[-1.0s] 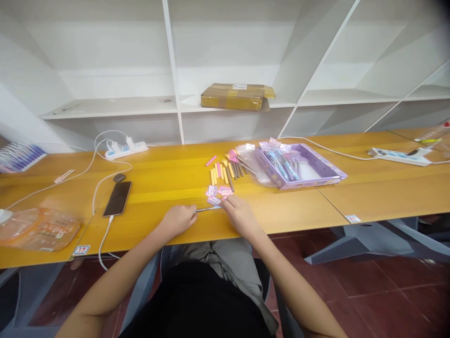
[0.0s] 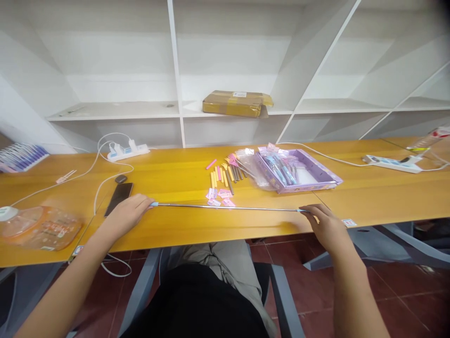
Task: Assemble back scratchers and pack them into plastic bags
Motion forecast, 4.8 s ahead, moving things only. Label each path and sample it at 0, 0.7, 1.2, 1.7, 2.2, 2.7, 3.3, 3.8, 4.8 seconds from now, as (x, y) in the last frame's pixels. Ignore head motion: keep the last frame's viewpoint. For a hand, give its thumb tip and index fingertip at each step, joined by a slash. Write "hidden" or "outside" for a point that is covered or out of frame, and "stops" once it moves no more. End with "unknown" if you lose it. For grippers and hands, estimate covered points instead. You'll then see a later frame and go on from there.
blue telescopic back scratcher: (225, 207) (227, 210) (207, 194) (197, 175) (200, 175) (203, 175) (205, 177) (216, 176) (210, 187)
clear plastic bag: hidden hidden hidden hidden (255, 168) (204, 148) (196, 183) (177, 175) (159, 172)
left hand: (152, 207)/(153, 205) (162, 216)/(166, 213) (199, 198)/(199, 200) (191, 182)/(194, 184) (194, 183)/(196, 184) (201, 185)/(200, 182) (201, 185)/(201, 188) (204, 189)/(205, 186) (186, 174)/(181, 175)
right hand: (303, 212)/(300, 210) (292, 207)/(286, 205) (222, 193)/(216, 190) (247, 166)/(246, 167) (261, 174)/(262, 172) (219, 177)/(213, 171) (210, 177)/(212, 181) (211, 177)/(211, 179) (211, 186)/(215, 196)

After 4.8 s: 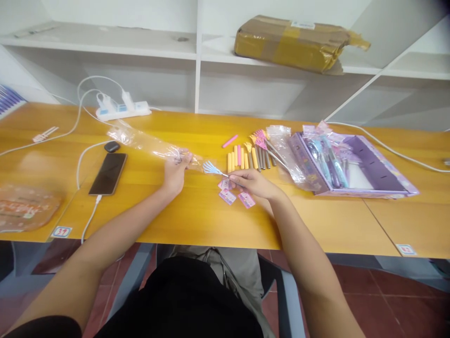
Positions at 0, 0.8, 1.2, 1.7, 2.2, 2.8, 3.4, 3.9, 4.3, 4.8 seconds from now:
blue telescopic back scratcher: (226, 176) (222, 178) (216, 172) (215, 159) (217, 157) (191, 170) (190, 164) (190, 165) (192, 167) (194, 171)
clear plastic bag: (155, 146) (175, 157) (165, 154) (172, 156) (168, 159) (179, 166) (187, 164) (190, 165) (187, 162) (185, 163)
left hand: (194, 153)/(186, 152) (212, 174)/(207, 175) (202, 159)/(198, 160) (191, 151)/(189, 154) (193, 153)/(190, 157) (212, 173)/(210, 173) (207, 166)/(206, 170) (206, 167)/(203, 170) (216, 177)/(210, 177) (221, 192)/(218, 182)
right hand: (229, 177)/(230, 188) (225, 183)/(218, 175) (232, 174)/(226, 168) (246, 165)/(243, 159) (257, 157)/(250, 155) (225, 181)/(228, 173) (225, 192)/(224, 178) (226, 187)/(221, 182) (224, 183)/(225, 182) (218, 183)/(223, 180)

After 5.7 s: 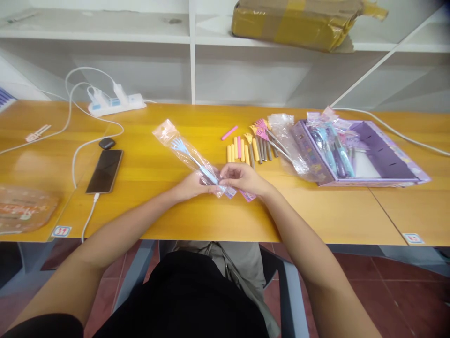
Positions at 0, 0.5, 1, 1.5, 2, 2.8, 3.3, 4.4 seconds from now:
blue telescopic back scratcher: (196, 162) (199, 165) (206, 159) (219, 177) (197, 191) (195, 203) (194, 207) (195, 210)
clear plastic bag: (190, 158) (192, 158) (202, 152) (222, 168) (198, 186) (195, 201) (194, 207) (196, 206)
pink label card: hidden hidden hidden hidden hidden (229, 168) (216, 166) (224, 158)
left hand: (222, 190)/(219, 178) (221, 189)/(218, 179) (220, 183)/(217, 177) (215, 189)/(218, 187) (203, 154)/(202, 165) (210, 167)/(211, 166) (212, 179)/(216, 162) (215, 185)/(222, 163)
right hand: (219, 185)/(221, 179) (219, 184)/(222, 180) (219, 182)/(223, 181) (219, 175)/(221, 175) (229, 170)/(230, 168) (228, 165)/(235, 166) (223, 171)/(224, 175) (227, 165)/(222, 151)

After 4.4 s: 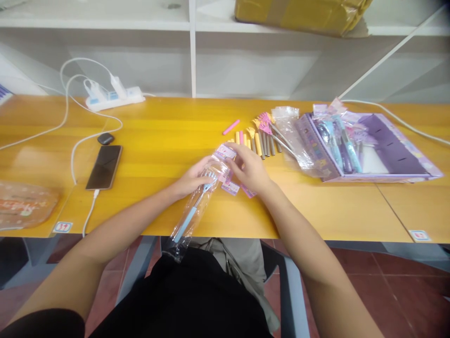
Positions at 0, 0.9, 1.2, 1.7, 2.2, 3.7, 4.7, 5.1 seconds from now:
pink label card: (224, 153) (224, 157) (223, 158) (219, 154) (217, 154) (217, 158) (215, 163) (215, 163)
left hand: (216, 181)/(223, 159) (218, 184)/(226, 160) (217, 182)/(225, 159) (216, 178)/(221, 155) (214, 164)/(218, 160) stops
right hand: (228, 160)/(223, 146) (227, 161)/(225, 145) (227, 161)/(221, 148) (227, 163)/(223, 151) (227, 163)/(221, 152) (225, 165)/(219, 153) (222, 170)/(215, 159) (226, 173)/(214, 159)

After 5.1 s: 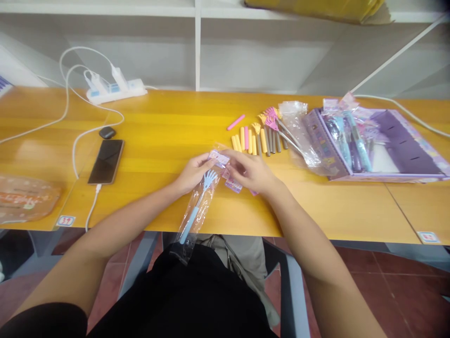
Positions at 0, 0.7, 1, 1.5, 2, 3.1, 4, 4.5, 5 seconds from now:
blue telescopic back scratcher: (198, 207) (198, 207) (198, 207) (198, 207) (198, 208) (198, 208) (218, 186) (227, 170) (287, 152)
clear plastic bag: (198, 204) (199, 204) (198, 204) (199, 204) (199, 205) (199, 205) (215, 180) (226, 162) (287, 145)
pink label card: (219, 159) (219, 160) (220, 162) (217, 159) (216, 160) (219, 160) (196, 135) (219, 111) (287, 105)
left hand: (219, 159)/(222, 159) (219, 160)/(221, 162) (220, 160)/(223, 162) (222, 165)/(222, 163) (220, 159)/(222, 164) (213, 159)/(217, 159) (208, 149)/(198, 137) (197, 142)/(196, 140) (204, 151)/(206, 147)
right hand: (230, 169)/(219, 154) (228, 168)/(219, 154) (230, 164)/(227, 150) (228, 167)/(219, 166) (227, 169)/(217, 167) (233, 166)/(223, 169) (216, 184)/(220, 181) (226, 170)/(227, 160) unknown

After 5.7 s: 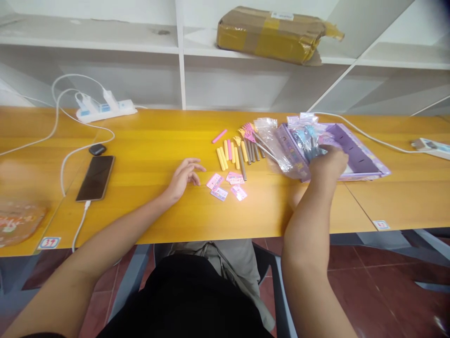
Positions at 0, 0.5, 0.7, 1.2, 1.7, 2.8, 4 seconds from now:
metal scratcher rod with yellow claw: (240, 160) (240, 160) (241, 159) (245, 149) (237, 150) (250, 146) (237, 163)
right hand: (320, 158)/(316, 146) (252, 153)/(255, 159) (239, 161)/(246, 166) (247, 158)/(249, 160) (238, 161)/(242, 161) (248, 140)/(242, 152) (229, 165)/(226, 170)

